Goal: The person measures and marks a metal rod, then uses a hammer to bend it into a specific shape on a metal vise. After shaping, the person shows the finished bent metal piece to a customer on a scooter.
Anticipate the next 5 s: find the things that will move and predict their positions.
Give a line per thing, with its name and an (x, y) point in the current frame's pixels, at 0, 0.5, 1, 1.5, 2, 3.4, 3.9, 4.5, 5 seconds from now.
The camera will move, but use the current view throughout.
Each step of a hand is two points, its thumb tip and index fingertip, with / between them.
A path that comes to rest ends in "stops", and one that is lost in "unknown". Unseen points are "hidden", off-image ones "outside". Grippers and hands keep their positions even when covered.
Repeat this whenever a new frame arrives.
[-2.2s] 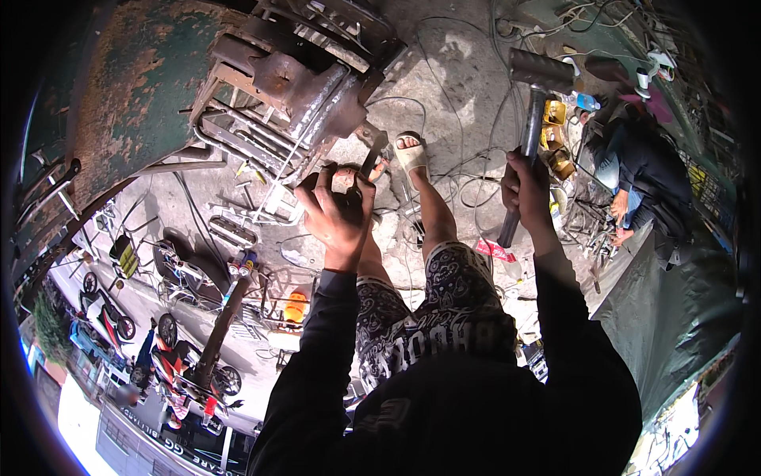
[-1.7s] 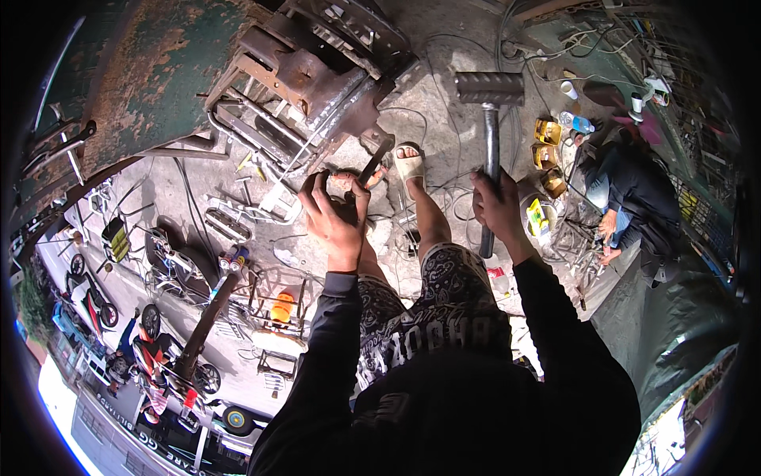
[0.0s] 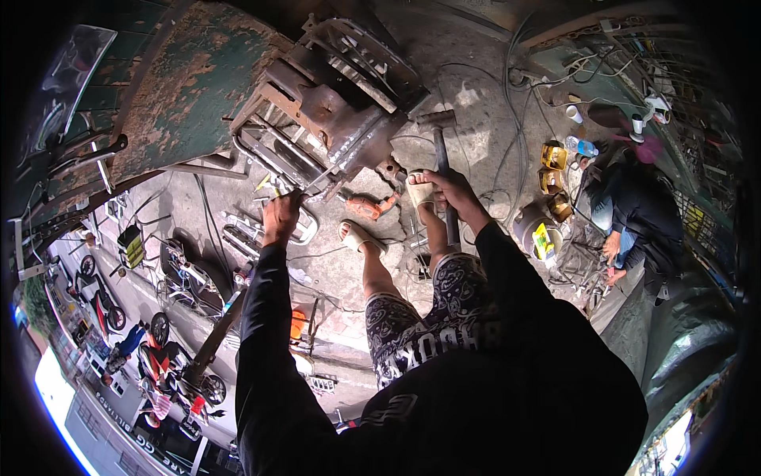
metal sledge hammer: (442, 155) (450, 187) (389, 222) (315, 170) (395, 222) (380, 205) (322, 178) (319, 129) (313, 156)
bent flat metal bar: (326, 174) (304, 181) (295, 273) (323, 247) (364, 209) (331, 202) (308, 238) (296, 292) (254, 269)
left hand: (303, 198)/(298, 195) (269, 186)/(272, 180) (297, 299)/(295, 297) (299, 322)/(302, 321) (361, 259)/(360, 254) (348, 239)/(338, 230) (325, 269)/(324, 270) (320, 316)/(323, 317) (284, 293)/(287, 288)
right hand: (427, 172)/(430, 183) (446, 203)/(458, 211) (424, 237)/(429, 222) (343, 181)/(354, 172) (412, 232)/(422, 242) (402, 212)/(419, 215) (341, 183)/(353, 174) (344, 141)/(348, 132) (293, 273)/(290, 256)

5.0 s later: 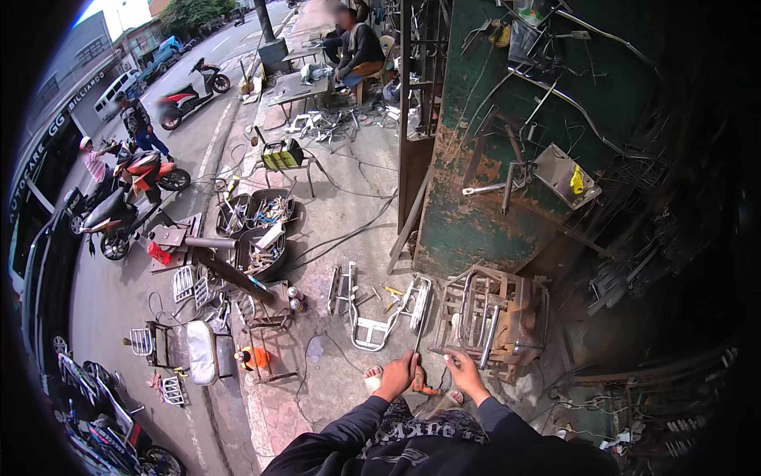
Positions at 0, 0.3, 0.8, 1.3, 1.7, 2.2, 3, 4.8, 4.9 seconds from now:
bent flat metal bar: (421, 327) (461, 296) (491, 403) (496, 372) hidden hidden hidden hidden hidden
left hand: (416, 358)/(413, 358) (452, 342)/(449, 337) (329, 362)/(326, 369) (351, 363)/(350, 367) (347, 413)/(342, 406) (376, 467)/(376, 466) outside outside outside
right hand: (446, 358)/(447, 350) (455, 324)/(461, 321) (485, 422)/(489, 422) (495, 392)/(496, 392) (487, 351)/(490, 353) (387, 373)/(398, 373) (242, 373)/(250, 362) unknown

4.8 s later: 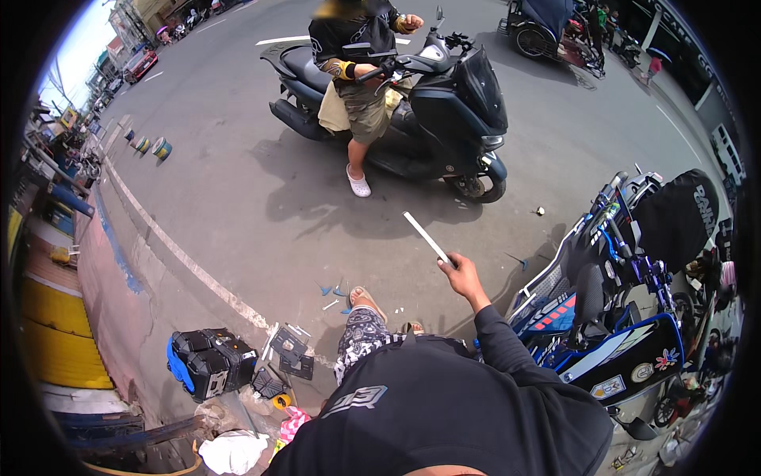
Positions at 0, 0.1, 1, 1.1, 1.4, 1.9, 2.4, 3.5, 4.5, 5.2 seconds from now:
bent flat metal bar: (430, 242) (435, 232) (413, 235) (411, 232) (407, 208) (362, 212) (366, 162) (376, 112) (354, 72) (362, 85)
small orange tape measure: hidden hidden hidden hidden hidden hidden (352, 115) (342, 78) (332, 61) (329, 71)
left hand: (337, 402)/(335, 404) (334, 378)/(331, 380) (290, 218)/(288, 217) (287, 217)/(285, 217) (290, 194)/(289, 196) (297, 140)/(297, 143) (347, 118)/(359, 118) (343, 81)/(348, 76) (330, 66)/(339, 57) (330, 76)/(337, 67)
right hand: (440, 262)/(444, 258) (442, 253)/(446, 253) (415, 242)/(416, 255) (413, 235)/(417, 247) (407, 213)/(407, 225) (345, 213)/(344, 221) (372, 159)/(363, 173) (380, 111)/(388, 118) (371, 88)/(369, 74) (380, 101)/(378, 91)

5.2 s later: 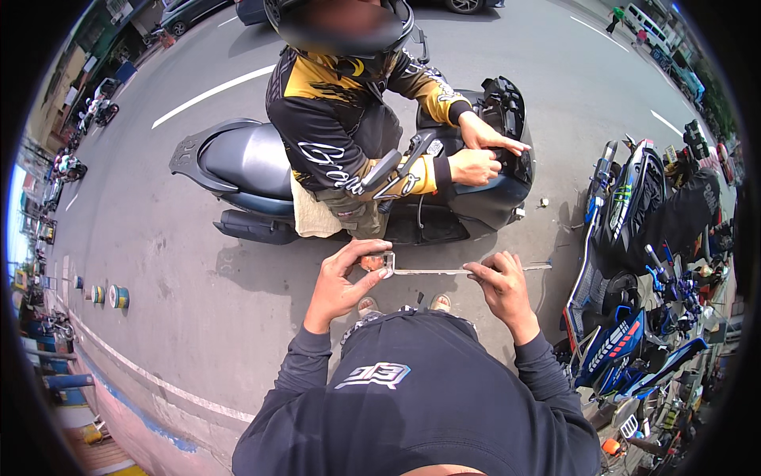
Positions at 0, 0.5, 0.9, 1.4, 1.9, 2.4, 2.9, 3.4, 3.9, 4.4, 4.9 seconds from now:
bent flat metal bar: (449, 273) (456, 255) (465, 258) (499, 258) (520, 261) (518, 264) (522, 263) (517, 272) (511, 286) (491, 280) (446, 268)
small orange tape measure: (373, 262) (371, 248) (379, 236) (425, 227) (454, 256) (452, 266) (456, 263) (459, 270) (463, 277) (452, 260) (398, 254)
left hand: (384, 274)/(384, 248) (382, 259)/(376, 225) (387, 250)/(385, 219) (429, 243)/(433, 208) (462, 265)/(458, 233) (460, 274)/(454, 245) (465, 272)/(460, 245) (467, 279)/(462, 256) (468, 288)/(469, 263) (456, 274)/(460, 246) (408, 267)/(404, 241)
right hand: (475, 278)/(469, 267) (480, 263)/(474, 250) (488, 269)/(482, 255) (518, 272)/(517, 257) (539, 264)/(535, 254) (532, 264)/(531, 256) (536, 265)/(535, 257) (528, 274)/(527, 267) (520, 292)/(518, 283) (502, 282)/(502, 280) (459, 270)/(457, 266)

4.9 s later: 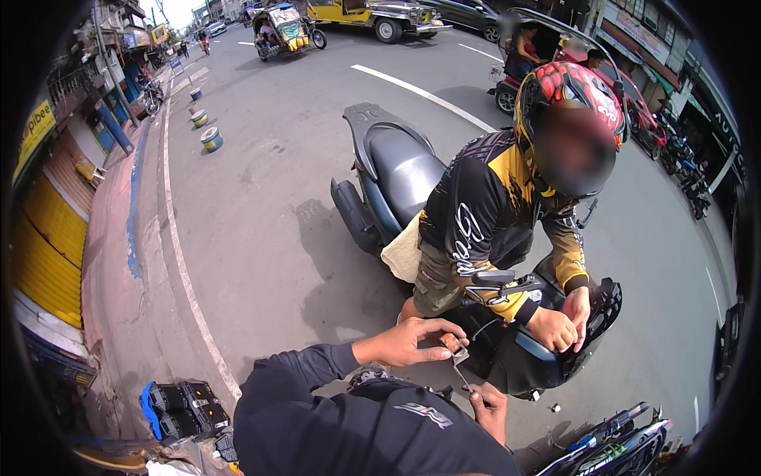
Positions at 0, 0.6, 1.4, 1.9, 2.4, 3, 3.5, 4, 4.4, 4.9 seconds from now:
bent flat metal bar: (466, 383) (476, 418) (483, 414) (466, 412) (469, 377) (450, 383) (440, 388) (435, 395) (449, 393) (460, 393)
small orange tape measure: (452, 343) (446, 404) (478, 385) (467, 373) (458, 338) (425, 342) (402, 351) (409, 358) (424, 359) (440, 357)
left hand: (450, 357)/(464, 338) (446, 416)/(457, 387) (473, 396)/(491, 376) (458, 383)/(481, 374) (451, 343)/(473, 329) (424, 353)/(436, 334) (402, 363)/(415, 350) (406, 369)/(420, 359) (424, 368)/(438, 359) (440, 366)/(452, 357)
right hand: (470, 394)/(470, 390) (482, 415)/(478, 408) (491, 415)/(487, 416) (469, 421)/(461, 427) (477, 395)/(467, 405) (461, 394)/(461, 397) (451, 395)/(454, 397) (448, 402)/(449, 405) (464, 404)/(459, 411) (473, 406)/(464, 418)

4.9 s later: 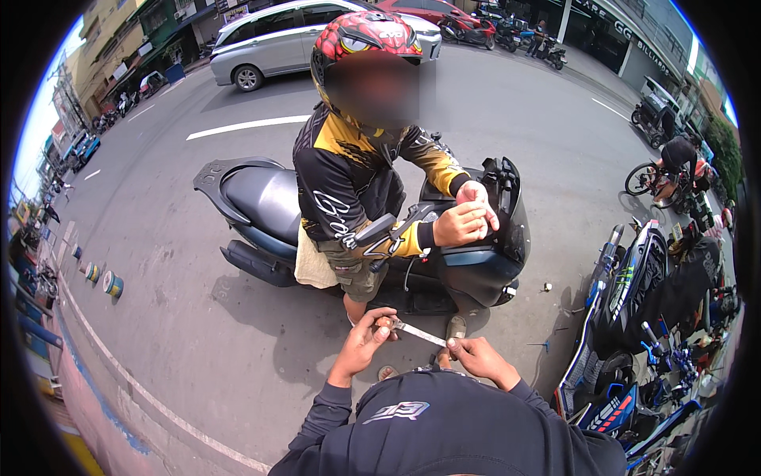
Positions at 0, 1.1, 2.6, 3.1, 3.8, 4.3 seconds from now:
bent flat metal bar: (429, 338) (433, 335) (442, 337) (444, 305) (427, 401) (427, 340)
small orange tape measure: (384, 322) (387, 323) (405, 319) (405, 298) (416, 385) (453, 324)
left hand: (389, 330)/(395, 316) (385, 329)/(391, 312) (413, 327)/(413, 312) (399, 305)/(398, 285) (404, 395)/(386, 373) (442, 310)/(414, 273)
right hand: (450, 340)/(455, 354) (454, 342)/(453, 341) (460, 344)/(459, 352) (461, 314)/(460, 323) (471, 207)/(484, 228) (450, 233)/(459, 248)

